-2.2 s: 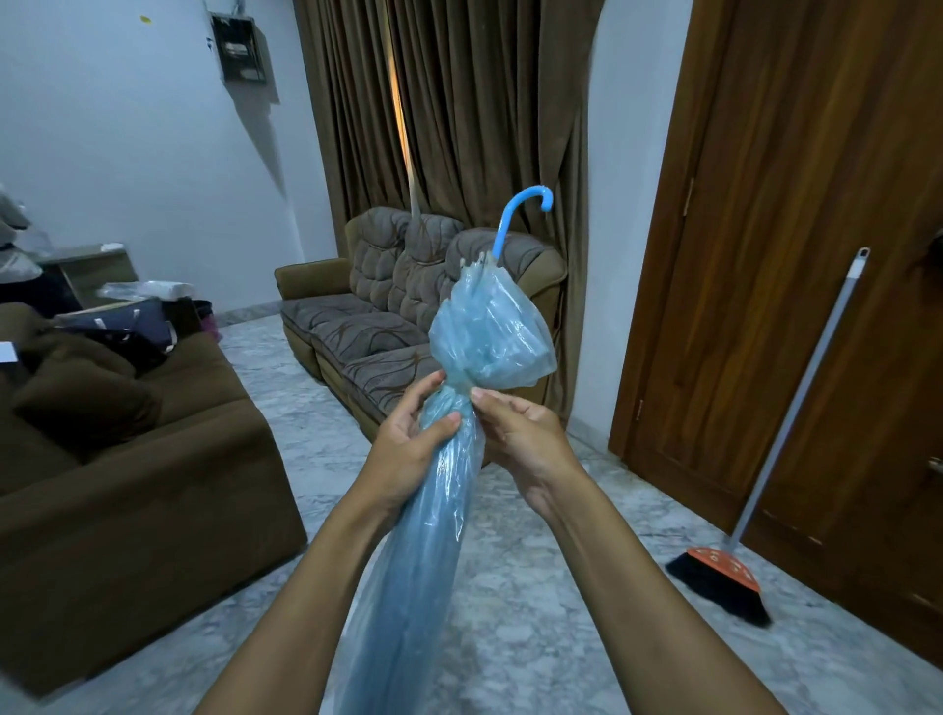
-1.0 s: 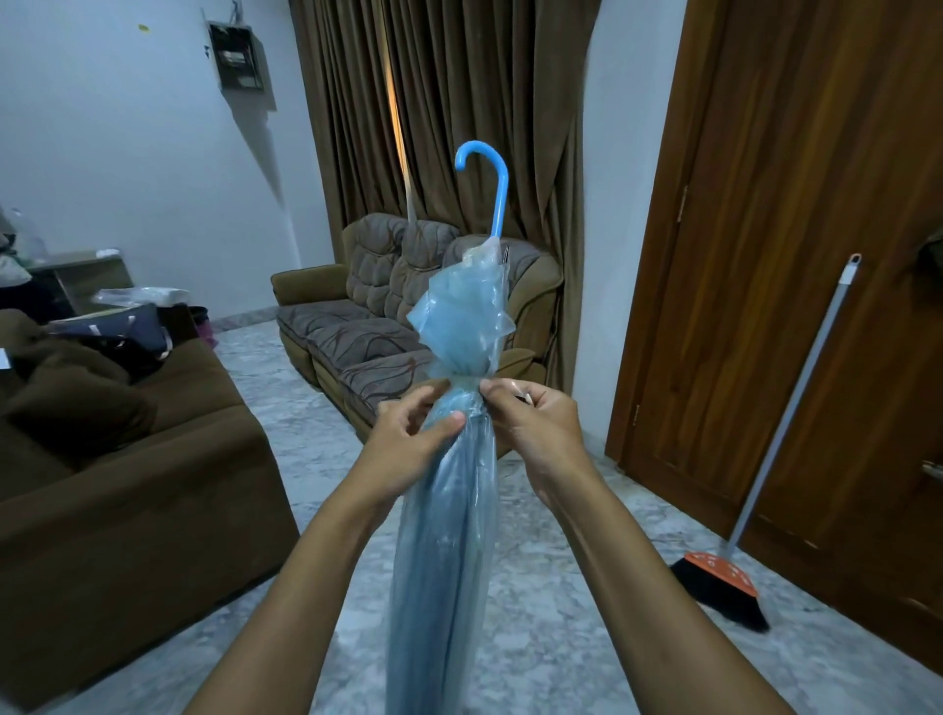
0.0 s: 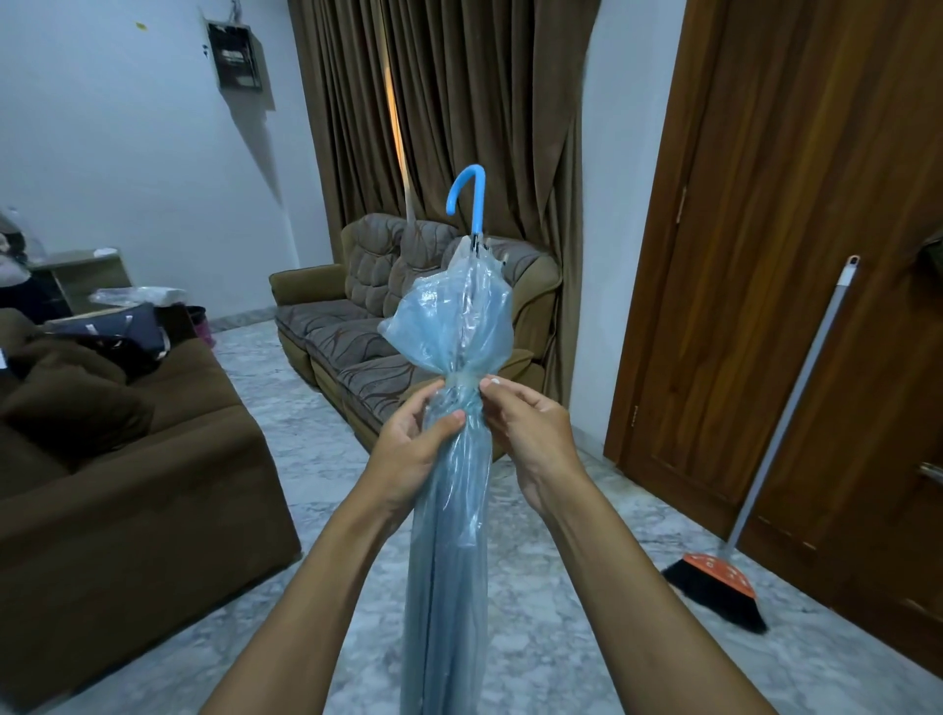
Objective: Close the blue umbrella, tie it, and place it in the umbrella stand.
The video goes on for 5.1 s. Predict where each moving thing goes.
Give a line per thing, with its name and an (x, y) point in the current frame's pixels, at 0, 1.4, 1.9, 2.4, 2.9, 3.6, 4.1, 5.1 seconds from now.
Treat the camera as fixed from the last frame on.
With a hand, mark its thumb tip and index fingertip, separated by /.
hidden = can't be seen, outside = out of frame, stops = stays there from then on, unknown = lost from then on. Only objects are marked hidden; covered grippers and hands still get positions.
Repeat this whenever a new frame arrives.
blue umbrella: (457, 464) (470, 456) (478, 461) (477, 461) (506, 451) outside outside outside
left hand: (464, 418)/(464, 387) (464, 404)/(449, 381) (478, 413)/(471, 399) (468, 405)/(451, 389) (500, 373)/(495, 363) outside outside outside
right hand: (479, 385)/(476, 382) (467, 393)/(464, 399) (474, 397)/(461, 408) (480, 416)/(473, 403) (502, 440)/(507, 411) outside outside outside

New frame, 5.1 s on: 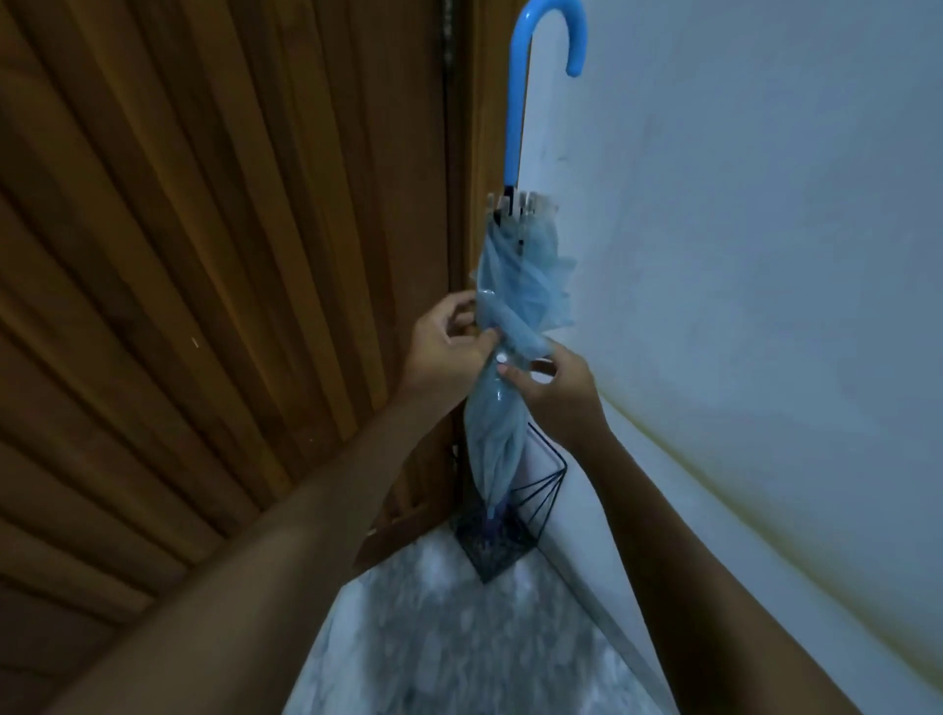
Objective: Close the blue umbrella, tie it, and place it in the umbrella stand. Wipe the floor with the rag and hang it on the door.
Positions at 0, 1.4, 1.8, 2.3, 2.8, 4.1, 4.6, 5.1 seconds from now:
blue umbrella: (502, 361) (520, 447) (524, 455) (518, 458) (518, 464) (510, 460) (519, 456) (519, 456)
left hand: (495, 335)/(485, 305) (518, 443)/(515, 438) (511, 447)/(510, 447) (508, 452)/(504, 440) (509, 446)/(503, 435) (487, 423)/(489, 421) (217, 379)/(235, 380) unknown
right hand: (498, 365)/(511, 350) (524, 452)/(530, 446) (527, 456)/(540, 443) (525, 454)/(537, 441) (528, 452)/(538, 440) (516, 418)/(522, 409) (276, 358)/(280, 345) unknown

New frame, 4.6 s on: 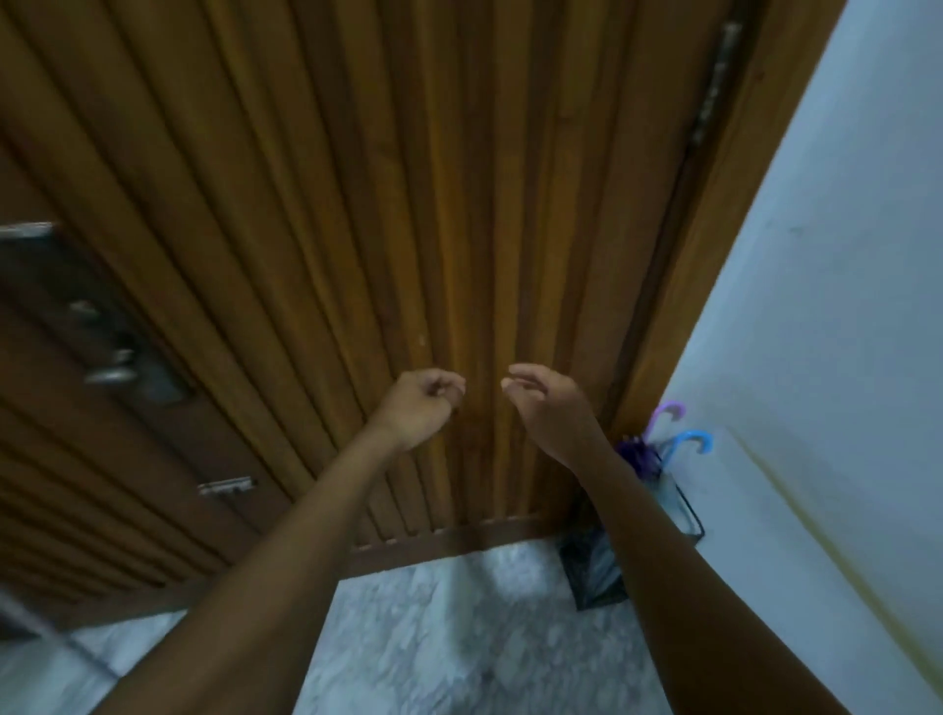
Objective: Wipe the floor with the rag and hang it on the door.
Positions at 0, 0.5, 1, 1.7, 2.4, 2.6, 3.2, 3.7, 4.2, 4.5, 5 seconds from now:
green checked rag: hidden outside outside outside (39, 523) (287, 675) outside (625, 692) (626, 643) (642, 607) (595, 618)
left hand: (459, 387)/(471, 391) outside outside outside outside (251, 597)/(249, 586) outside/(701, 707) (618, 671)/(625, 669) (585, 640)/(574, 612) (566, 662)/(542, 620) (563, 664)/(542, 615)
right hand: (506, 384)/(506, 372) outside outside outside outside/(25, 436) (246, 673)/(301, 595) outside (629, 687)/(635, 665) (632, 644)/(629, 623) (634, 625)/(636, 608) (588, 638)/(590, 620)

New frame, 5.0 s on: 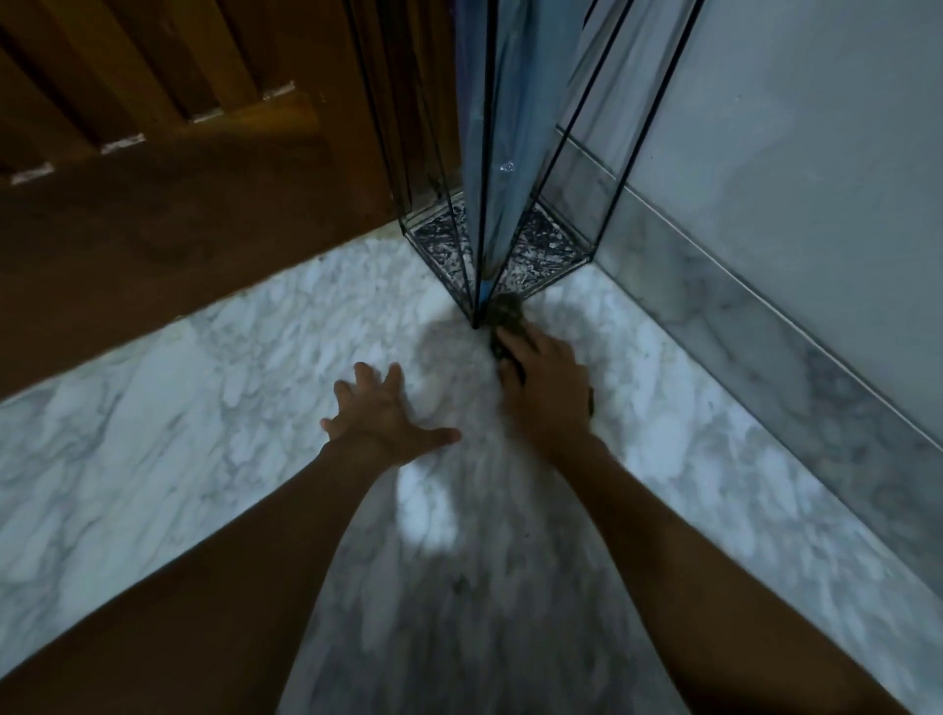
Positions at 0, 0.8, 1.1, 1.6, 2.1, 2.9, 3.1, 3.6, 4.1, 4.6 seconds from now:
green checked rag: (510, 327) (477, 370) (575, 323) (482, 371) (380, 303) (354, 254) (359, 261) (377, 246) (484, 351) (587, 294)
left hand: (461, 434)/(395, 366) (465, 437)/(400, 364) (466, 436)/(401, 363) (403, 406)/(353, 342) (370, 411)/(322, 329) (350, 402)/(316, 324) (352, 399)/(317, 321) (353, 400)/(317, 320) (358, 400)/(315, 327) (422, 419)/(369, 343)
right hand: (505, 362)/(500, 330) (487, 403)/(475, 376) (574, 346)/(565, 310) (506, 403)/(510, 366) (403, 323)/(396, 285) (383, 281)/(368, 237) (389, 284)/(378, 244) (375, 275)/(393, 239) (500, 385)/(507, 340) (592, 333)/(612, 291)

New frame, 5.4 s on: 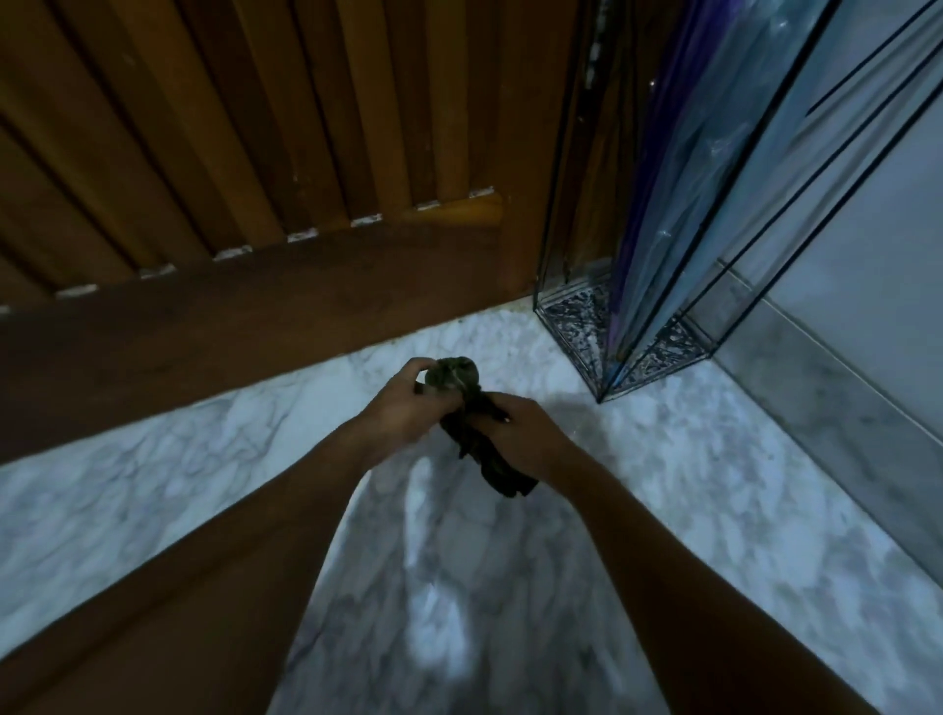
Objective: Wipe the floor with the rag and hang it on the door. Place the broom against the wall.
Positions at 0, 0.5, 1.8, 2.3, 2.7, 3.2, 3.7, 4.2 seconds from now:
green checked rag: (471, 419) outside hidden hidden hidden hidden hidden hidden

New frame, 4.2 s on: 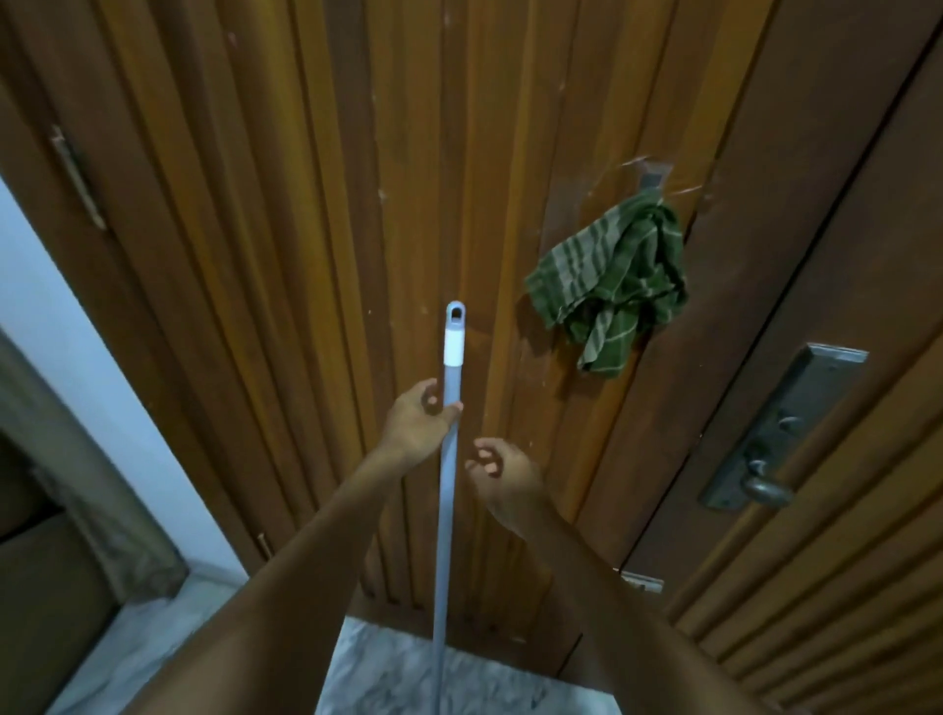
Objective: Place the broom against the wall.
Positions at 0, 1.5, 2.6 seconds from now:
broom with grey handle and orange head: (443, 553) outside outside
left hand: (460, 401)/(435, 379) outside unknown
right hand: (467, 463)/(472, 443) outside unknown

